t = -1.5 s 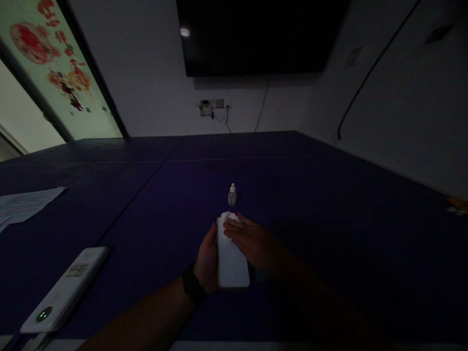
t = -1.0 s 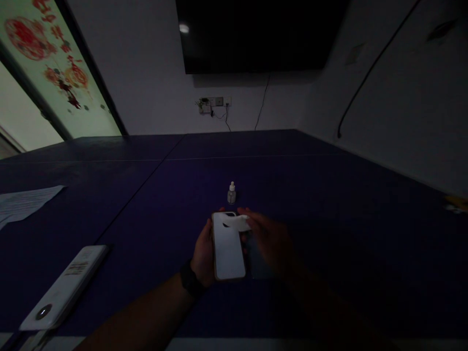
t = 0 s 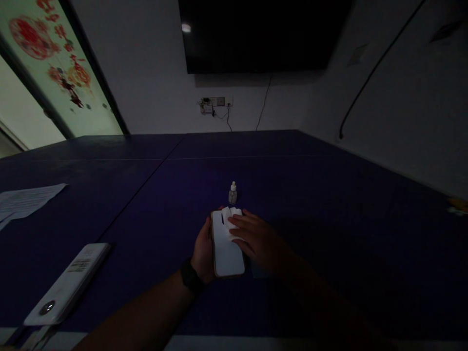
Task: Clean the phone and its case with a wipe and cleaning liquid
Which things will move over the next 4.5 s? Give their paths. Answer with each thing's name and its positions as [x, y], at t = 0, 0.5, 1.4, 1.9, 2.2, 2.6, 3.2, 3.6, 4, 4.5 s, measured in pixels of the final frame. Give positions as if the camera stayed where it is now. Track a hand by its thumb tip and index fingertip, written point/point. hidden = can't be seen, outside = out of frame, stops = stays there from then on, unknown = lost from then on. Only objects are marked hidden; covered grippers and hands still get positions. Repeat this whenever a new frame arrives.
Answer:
phone case with white interior and patterned back: [227, 243] [226, 242] [228, 245] [227, 245] [224, 243] [226, 243] [223, 241] [222, 241] [218, 237] [219, 237]
white wipe: [231, 220] [223, 230] [224, 236] [220, 238] [219, 240] [222, 239] [222, 243] [219, 254] [224, 241] [226, 246]
left hand: [213, 217]/[226, 210] [213, 216]/[225, 210] [213, 218]/[226, 213] [214, 219]/[227, 214] [212, 217]/[224, 211] [211, 217]/[225, 211] [209, 215]/[223, 209] [209, 215]/[221, 209] [203, 214]/[216, 206] [204, 213]/[217, 206]
right hand: [232, 239]/[225, 234] [230, 243]/[219, 238] [226, 255]/[215, 253] [225, 255]/[213, 249] [225, 256]/[214, 252] [227, 253]/[217, 252] [229, 267]/[215, 266] [227, 270]/[215, 273] [232, 259]/[221, 257] [233, 262]/[222, 263]

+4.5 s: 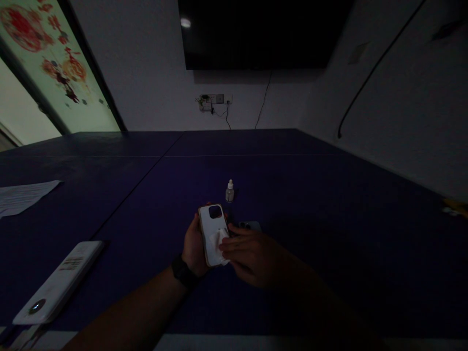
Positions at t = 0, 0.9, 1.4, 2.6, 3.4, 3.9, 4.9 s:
phone case with white interior and patterned back: [215, 235] [218, 239] [223, 241] [224, 243] [227, 247] [222, 243] [220, 240]
white wipe: [222, 244] [219, 240] [252, 199] [237, 212] [219, 222] [217, 232] [222, 228]
left hand: [200, 211]/[213, 204] [206, 213]/[221, 208] [210, 214]/[227, 211] [212, 215]/[234, 218] [215, 218]/[232, 218] [211, 215]/[224, 211] [206, 214]/[220, 208]
right hand: [229, 261]/[217, 261] [220, 254]/[210, 247] [252, 215]/[243, 207] [250, 210]/[241, 218] [224, 237]/[212, 233] [221, 255]/[209, 249] [228, 244]/[218, 240]

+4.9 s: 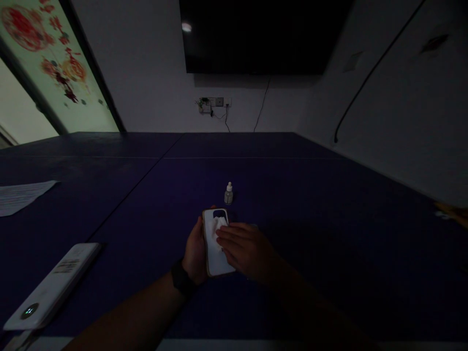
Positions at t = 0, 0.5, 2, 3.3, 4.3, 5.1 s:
phone case with white interior and patterned back: [218, 243] [219, 242] [212, 229] [212, 232] [211, 260] [212, 260]
left hand: [204, 216]/[219, 210] [205, 217]/[218, 210] [205, 228]/[208, 205] [204, 240]/[211, 214] [221, 221]/[224, 228] [222, 220]/[225, 229]

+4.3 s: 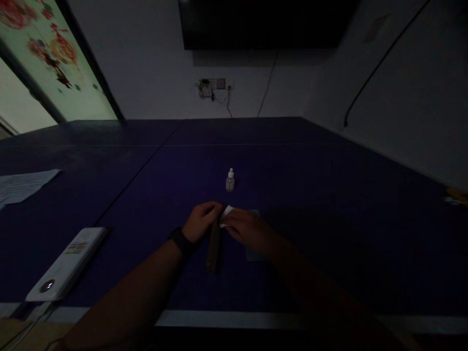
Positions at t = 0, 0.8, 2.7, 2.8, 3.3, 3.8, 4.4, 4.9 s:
phone case with white interior and patterned back: [214, 244] [214, 243] [210, 233] [214, 225] [224, 220] [211, 210] stops
white wipe: [227, 214] hidden [214, 266] [225, 249] [231, 245] [227, 206] [227, 210] [226, 216]
left hand: [223, 206]/[226, 214] [224, 206]/[227, 215] [211, 201]/[211, 199] [209, 198]/[213, 196] [222, 238]/[234, 199] [196, 209]/[215, 193] [200, 219]/[215, 195] [203, 221]/[217, 196]

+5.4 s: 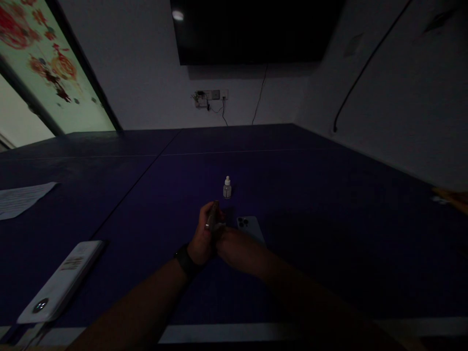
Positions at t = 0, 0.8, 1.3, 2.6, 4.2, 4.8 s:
phone case with white interior and patterned back: [212, 220] [207, 233] [211, 246] [211, 251] [203, 231] [211, 216]
white wipe: [221, 226] [215, 248] [235, 204] [223, 221] [215, 235] [207, 239]
left hand: [202, 231]/[214, 204] [201, 211]/[212, 206] [217, 208]/[222, 219] [217, 208]/[224, 212] [185, 198]/[211, 205] [182, 198]/[209, 196]
right hand: [215, 243]/[212, 247] [212, 269]/[208, 271] [231, 214]/[229, 215] [220, 240]/[223, 246] [211, 259]/[209, 260] [210, 247]/[207, 232]

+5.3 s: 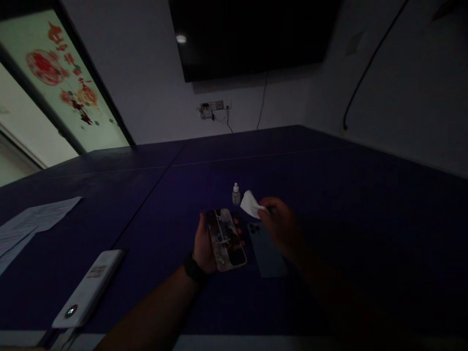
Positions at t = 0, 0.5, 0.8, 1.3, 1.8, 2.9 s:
phone case with white interior and patterned back: [226, 240] [237, 258] [232, 248] [233, 248] [220, 237] [214, 233]
white wipe: [252, 205] [226, 220] [230, 223] [229, 222] [215, 253] [225, 249]
left hand: [204, 211]/[231, 214] [221, 218]/[245, 220] [215, 217]/[239, 220] [213, 215]/[236, 216] [202, 214]/[225, 214] [195, 212]/[216, 209]
right hand: [256, 214]/[255, 213] [227, 270]/[220, 225] [230, 267]/[223, 227] [230, 270]/[222, 228] [229, 304]/[213, 251] [241, 258]/[221, 252]

